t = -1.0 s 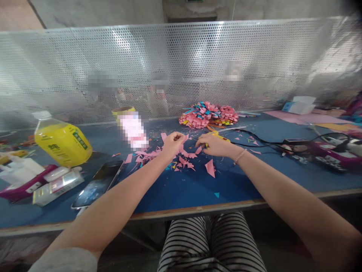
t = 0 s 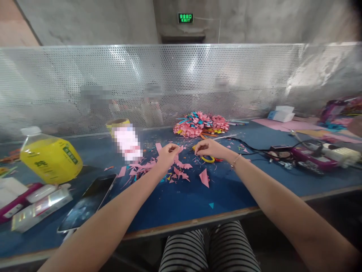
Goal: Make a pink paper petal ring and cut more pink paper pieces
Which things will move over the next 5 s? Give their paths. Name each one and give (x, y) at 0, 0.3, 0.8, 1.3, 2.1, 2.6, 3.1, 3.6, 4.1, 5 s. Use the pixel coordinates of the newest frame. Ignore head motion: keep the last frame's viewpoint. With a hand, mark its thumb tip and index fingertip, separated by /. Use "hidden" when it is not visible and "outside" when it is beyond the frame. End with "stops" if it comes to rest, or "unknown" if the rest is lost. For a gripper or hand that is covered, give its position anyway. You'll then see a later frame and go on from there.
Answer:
small pink paper petal: (194, 148) (194, 147) (192, 145) (186, 148) (186, 148) (186, 148) hidden hidden hidden hidden
left hand: (181, 148)/(180, 150) (180, 148)/(179, 150) (182, 148)/(180, 150) (182, 148)/(181, 149) (183, 148)/(183, 150) (184, 148)/(184, 149) (185, 148)/(185, 149) (186, 148)/(186, 150) (185, 149)/(186, 150) (188, 150)/(188, 152)
right hand: (197, 155)/(196, 155) (194, 147)/(199, 149) (192, 147)/(194, 145) (188, 149)/(191, 147) (187, 150)/(190, 148) (188, 150)/(190, 148) (189, 150)/(190, 147) (190, 152)/(190, 149) stops

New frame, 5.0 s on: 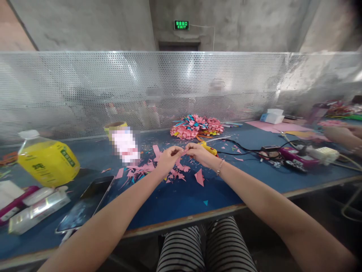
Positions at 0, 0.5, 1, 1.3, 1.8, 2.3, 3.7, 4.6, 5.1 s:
left hand: (184, 151)/(184, 153) (185, 151)/(184, 153) (184, 150)/(183, 152) (180, 149)/(180, 150) (178, 148)/(177, 150) (181, 150)/(180, 150) stops
right hand: (185, 153)/(187, 152) (185, 153)/(188, 152) (185, 154)/(186, 153) (191, 147)/(191, 146) (186, 149)/(187, 150) (187, 149)/(188, 150) (187, 149)/(188, 150) (187, 149)/(188, 150) (185, 151)/(187, 153)

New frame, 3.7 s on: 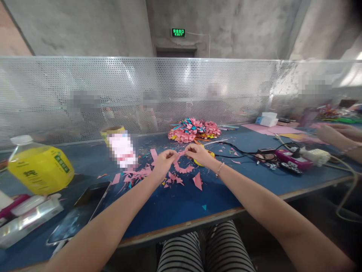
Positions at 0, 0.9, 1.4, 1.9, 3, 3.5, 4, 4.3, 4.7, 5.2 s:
yellow hot glue gun: (206, 153) (206, 153) (206, 153) (198, 149) (196, 140) (192, 140) stops
right hand: (186, 153)/(186, 154) (185, 152)/(186, 154) (183, 155)/(185, 157) (202, 151)/(202, 152) (198, 148)/(202, 143) (196, 147)/(198, 142) stops

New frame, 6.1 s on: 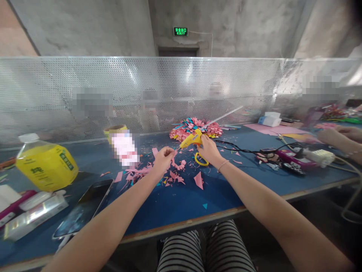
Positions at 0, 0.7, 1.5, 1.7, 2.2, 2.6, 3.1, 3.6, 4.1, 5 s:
pink paper petal chain: (178, 167) (178, 166) (180, 161) (179, 159) (180, 159) (179, 159) (181, 159) (184, 158) (186, 157) (187, 156)
yellow hot glue gun: (193, 139) (198, 139) (208, 150) stops
right hand: (198, 145)/(198, 140) (198, 147)/(203, 142) (181, 153)/(181, 153) (178, 152)/(178, 151) (177, 150)/(177, 150) (177, 150)/(177, 151) (179, 150)/(179, 151) (181, 150)/(182, 151) (185, 149)/(185, 151) (186, 149)/(186, 151)

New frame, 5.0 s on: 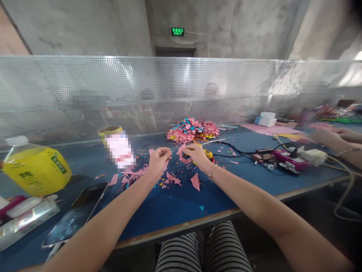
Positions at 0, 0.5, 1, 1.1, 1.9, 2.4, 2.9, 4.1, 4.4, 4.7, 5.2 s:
pink paper petal chain: (184, 157) (183, 157) (183, 157) (183, 157) (179, 161) (172, 158) (173, 159) (177, 162) (177, 163) (177, 164) (179, 167)
right hand: (183, 150)/(183, 152) (182, 150)/(181, 152) (181, 150)/(181, 153) (181, 150)/(181, 153) (178, 153)/(178, 151) (169, 180)/(171, 176) (172, 179)/(170, 178) (184, 155)/(184, 146) (183, 152)/(184, 149) (182, 151)/(181, 148) (181, 153)/(183, 151)

